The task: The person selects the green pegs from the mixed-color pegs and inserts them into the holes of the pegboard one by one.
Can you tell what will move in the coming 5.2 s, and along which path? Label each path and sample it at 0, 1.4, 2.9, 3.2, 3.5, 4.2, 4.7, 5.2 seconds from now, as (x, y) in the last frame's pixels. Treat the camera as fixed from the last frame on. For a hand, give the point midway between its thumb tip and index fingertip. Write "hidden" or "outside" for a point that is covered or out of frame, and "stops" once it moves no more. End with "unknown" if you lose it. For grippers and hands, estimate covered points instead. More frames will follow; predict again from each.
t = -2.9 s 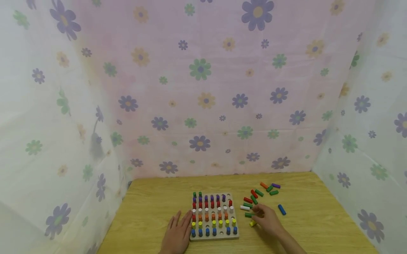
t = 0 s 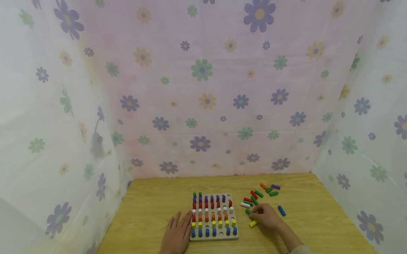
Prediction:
green peg: (249, 212) (250, 207) (231, 199) (226, 196) (223, 196) (218, 198) (214, 198) (210, 195)
right hand: (246, 215) (246, 206) (226, 198) (223, 195) (219, 195) (213, 198) (209, 197) (205, 194)

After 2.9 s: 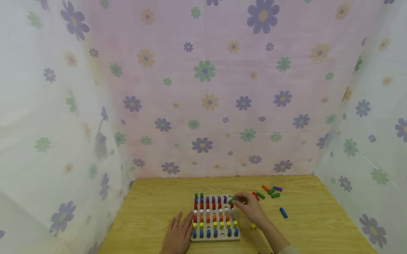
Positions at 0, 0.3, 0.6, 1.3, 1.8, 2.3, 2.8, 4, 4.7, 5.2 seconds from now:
green peg: (232, 200) (228, 198) (225, 197) (219, 200) (215, 199) (212, 197) (210, 194) stops
right hand: (228, 200) (224, 196) (220, 197) (214, 200) (211, 198) (207, 195) (204, 193) stops

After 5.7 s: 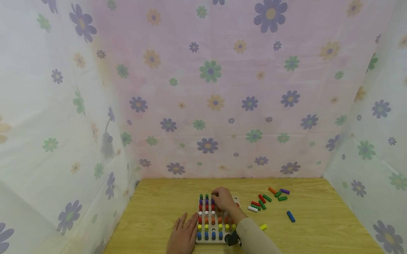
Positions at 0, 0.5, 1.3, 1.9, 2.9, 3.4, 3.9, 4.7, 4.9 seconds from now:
right hand: (207, 195) (208, 192) (232, 198) (258, 204) (260, 205) (260, 206) (261, 207) stops

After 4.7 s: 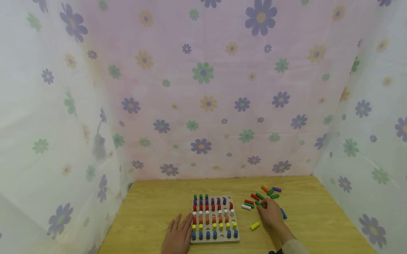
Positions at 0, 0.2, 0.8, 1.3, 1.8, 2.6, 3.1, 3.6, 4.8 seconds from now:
green peg: (258, 203) (258, 205) (257, 203) (253, 200) (248, 200) (233, 196) (224, 196) (217, 192) (216, 194)
right hand: (255, 206) (255, 207) (255, 205) (251, 202) (244, 199) (228, 197) (218, 196) (212, 193) (209, 196)

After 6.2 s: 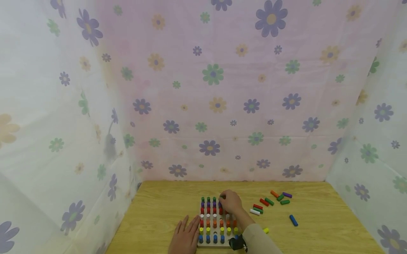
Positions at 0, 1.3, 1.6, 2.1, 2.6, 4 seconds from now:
right hand: (215, 198) (234, 199) (248, 204) (260, 211) (258, 211) (257, 212)

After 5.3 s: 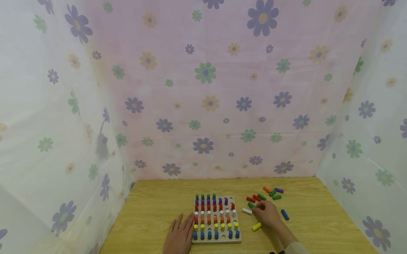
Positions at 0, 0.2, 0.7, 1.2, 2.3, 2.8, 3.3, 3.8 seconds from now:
green peg: (251, 205) (252, 206) (255, 206) (256, 205) (240, 198) (230, 195) (223, 195) (220, 194)
right hand: (250, 209) (250, 208) (253, 206) (254, 205) (237, 197) (226, 195) (220, 194) (217, 193)

